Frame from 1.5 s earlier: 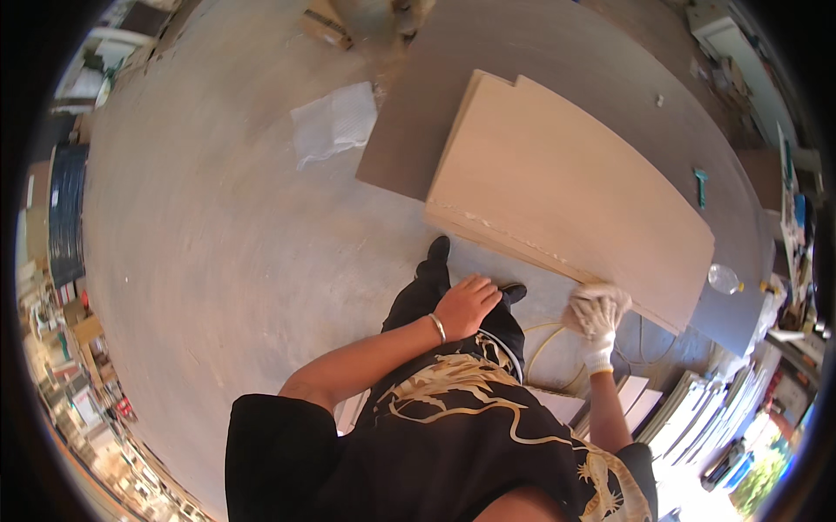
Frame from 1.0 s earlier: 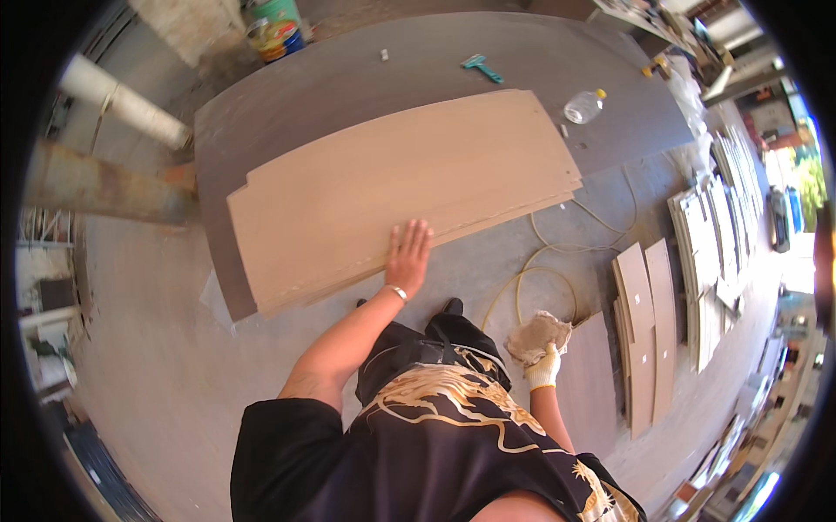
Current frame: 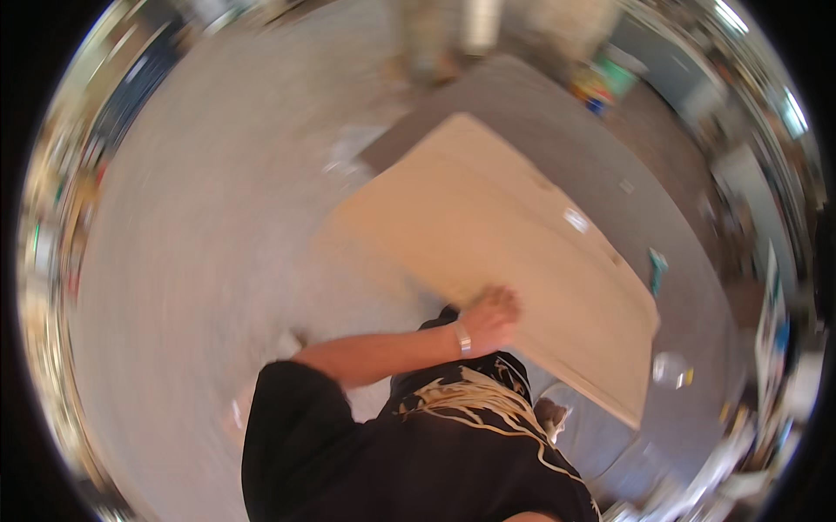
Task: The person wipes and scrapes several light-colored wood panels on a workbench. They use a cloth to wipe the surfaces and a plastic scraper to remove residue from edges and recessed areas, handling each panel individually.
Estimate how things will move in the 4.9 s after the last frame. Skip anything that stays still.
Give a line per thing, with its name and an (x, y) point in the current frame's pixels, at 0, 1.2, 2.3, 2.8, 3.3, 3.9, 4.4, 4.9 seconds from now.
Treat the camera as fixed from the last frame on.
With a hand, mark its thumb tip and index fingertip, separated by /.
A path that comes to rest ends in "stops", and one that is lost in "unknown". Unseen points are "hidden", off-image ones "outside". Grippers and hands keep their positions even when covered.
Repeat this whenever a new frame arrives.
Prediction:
light wood panel with corner notch: (503, 254) (299, 477) (248, 460) (245, 430) (262, 419) (279, 415) (278, 425) (278, 425)
beige wiping cloth: (551, 415) (441, 360) (369, 460) (351, 515) (334, 494) (327, 495) (339, 493) (427, 498)
left hand: (505, 330)/(514, 309) (305, 473)/(303, 478) (264, 451)/(261, 446) (257, 418)/(255, 415) (268, 410)/(256, 395) (267, 412)/(251, 395) (306, 458)/(303, 451) (315, 422)/(317, 421)
right hand: (548, 411)/(552, 402) (443, 363)/(436, 358) (367, 467)/(372, 450) (349, 521)/(355, 511) (333, 501)/(337, 499) (328, 503)/(328, 502) (341, 503)/(344, 497) (426, 510)/(435, 499)

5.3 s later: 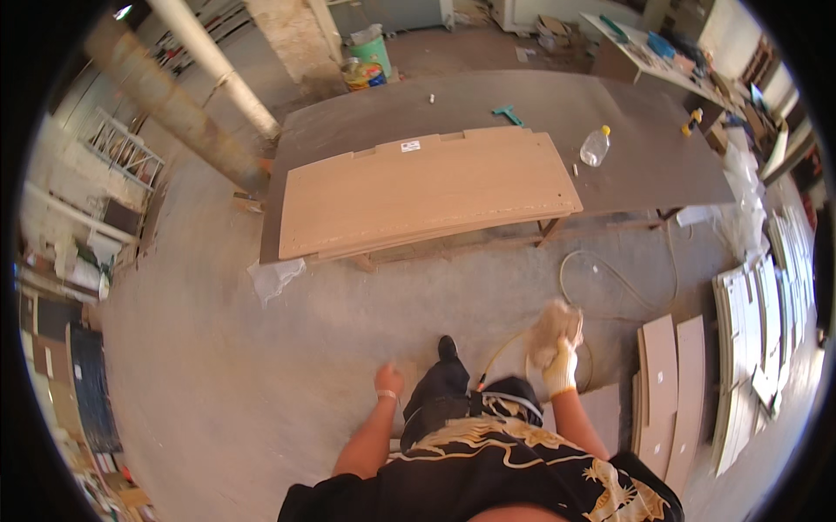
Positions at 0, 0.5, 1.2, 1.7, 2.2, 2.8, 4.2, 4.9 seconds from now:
light wood panel with two recesses: (428, 189) (428, 189) (453, 203) (446, 195) (440, 190) (437, 189) (369, 189) (352, 188)
beige wiping cloth: (554, 330) (609, 251) (558, 184) (537, 139) (496, 147) (481, 162) (388, 159) (300, 179)
left hand: (397, 371)/(394, 365) (371, 188)/(353, 176) (384, 210)/(371, 189) (391, 215)/(378, 194) (396, 216)/(382, 195) (395, 218)/(381, 197) (347, 245)/(333, 228) (352, 238)/(342, 223)
right hand: (562, 334)/(561, 324) (623, 259)/(617, 253) (548, 192)/(551, 183) (536, 155)/(535, 144) (500, 149)/(498, 140) (480, 166)/(475, 157) (390, 172)/(384, 160) (301, 187)/(298, 186)

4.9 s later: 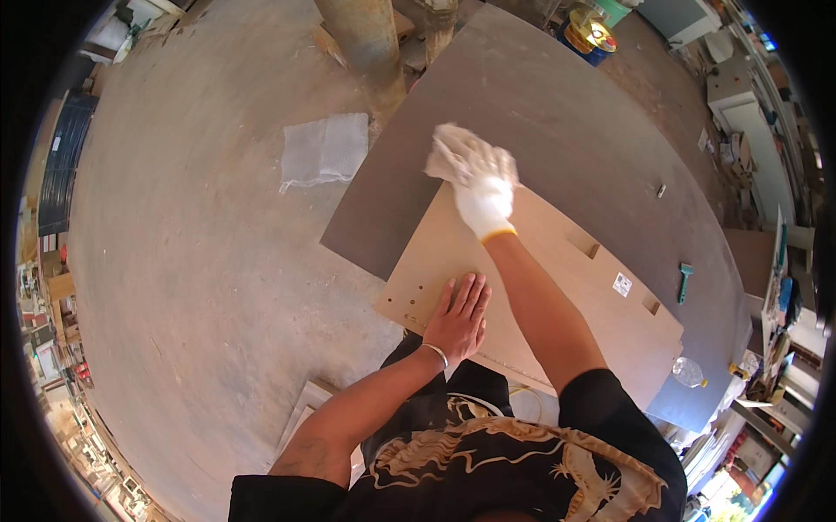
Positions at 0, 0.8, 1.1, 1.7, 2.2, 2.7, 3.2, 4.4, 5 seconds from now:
light wood panel with two recesses: (542, 290) (527, 286) (545, 306) (568, 317) (571, 318) (583, 315) (593, 321) (605, 326) (606, 327)
beige wiping cloth: (468, 157) (392, 297) (420, 339) (452, 335) (614, 400) (639, 395) (616, 379) (613, 386) (613, 386)
teal plastic scraper: (684, 279) (684, 279) (684, 279) (684, 279) (684, 279) (684, 279) (684, 279) (677, 343) (680, 334)
left hand: (483, 321)/(484, 286) (498, 350)/(510, 317) (454, 425)/(472, 420) (449, 272)/(459, 238) (439, 257)/(453, 226) (440, 273)/(454, 240) (534, 271)/(531, 239) (545, 275)/(539, 243) (546, 276)/(537, 243)
right hand: (462, 175)/(456, 159) (399, 310)/(380, 301) (430, 370)/(415, 356) (435, 358)/(448, 336) (604, 404)/(623, 394) (637, 402)/(646, 391) (607, 405)/(615, 384) (660, 357)/(668, 345) (667, 344)/(670, 335)

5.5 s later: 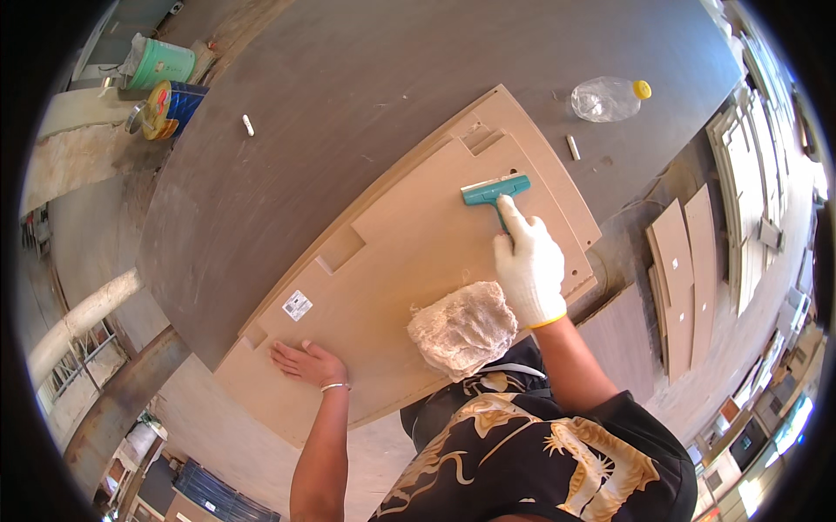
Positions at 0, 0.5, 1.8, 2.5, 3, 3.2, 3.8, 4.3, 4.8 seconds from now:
light wood panel with two recesses: (395, 277) (397, 276) (374, 320) (365, 329) (359, 336) (359, 335) stops
teal plastic scraper: (498, 196) (512, 144) (392, 264) (394, 253) (386, 254) (389, 247) (392, 248) (382, 245) (349, 274)
left hand: (302, 340)/(272, 342) (303, 339)/(272, 342) (320, 332)/(284, 335) unknown
right hand: (506, 236)/(505, 201) (514, 178)/(514, 145) (425, 286)/(411, 259) (430, 258)/(413, 229) (429, 262)/(403, 233) (440, 244)/(405, 229) (440, 234)/(407, 233) (425, 231)/(396, 236) (392, 266)/(364, 259)

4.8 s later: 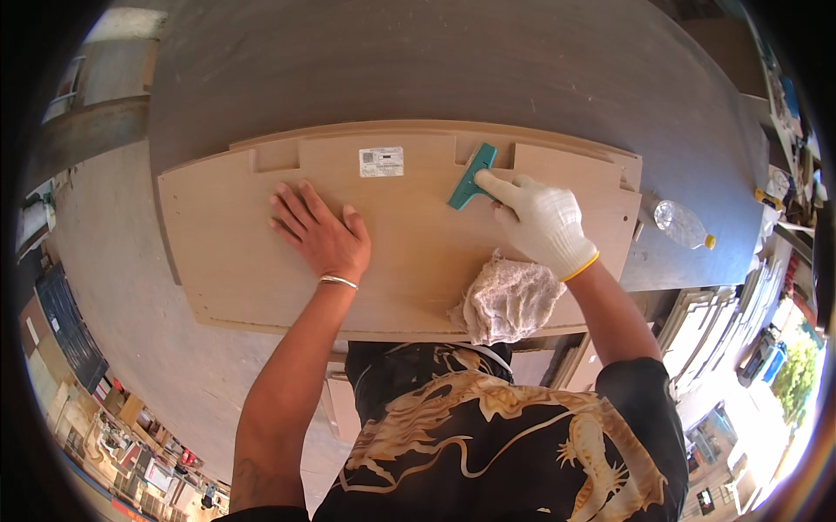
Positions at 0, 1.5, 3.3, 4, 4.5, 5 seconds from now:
light wood panel with two recesses: (395, 238) (363, 236) (322, 248) (323, 243) (324, 240) (319, 234)
teal plastic scraper: (478, 180) (492, 121) (325, 180) (328, 171) (345, 104) (332, 174)
left hand: (344, 208)/(301, 180) (373, 211)/(325, 179) (233, 237)/(210, 204) unknown
right hand: (507, 204)/(488, 178) (491, 155)/(502, 126) (315, 216)/(334, 179) (321, 208)/(337, 171) (344, 152)/(349, 117) (361, 188)/(337, 170)

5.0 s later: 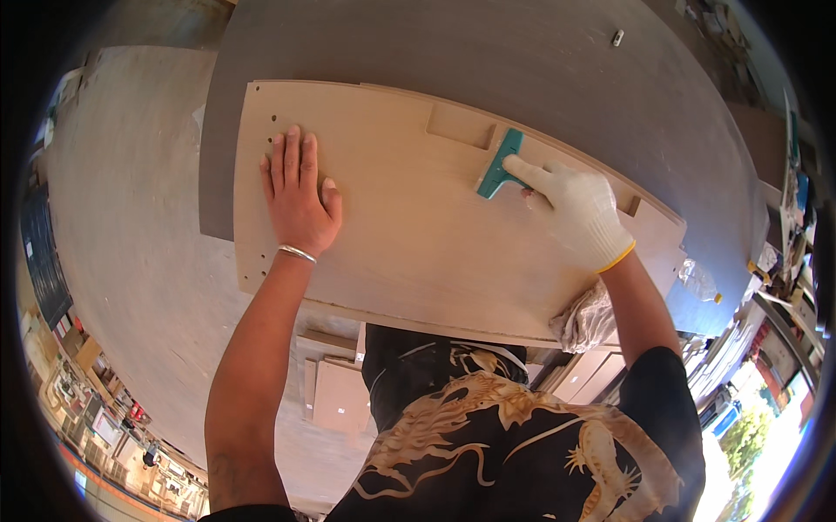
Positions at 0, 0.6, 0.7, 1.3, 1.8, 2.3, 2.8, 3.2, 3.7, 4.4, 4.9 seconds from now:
light wood panel with two recesses: (451, 219) (442, 219) (443, 219) (437, 215) (431, 212) (428, 216) stops
teal plastic scraper: (506, 167) (495, 165) (483, 162) (452, 157) (431, 149) (428, 144) (425, 147) (433, 124) (432, 106) (422, 147) (427, 153)
right hand: (534, 192)/(514, 166) (526, 188)/(501, 164) (519, 187)/(495, 163) (486, 186)/(463, 159) (439, 187)/(438, 155) (423, 174)/(440, 142) (422, 168)/(437, 140) (425, 162)/(442, 134) (434, 130)/(446, 107) (422, 190)/(430, 155) (429, 183)/(436, 156)

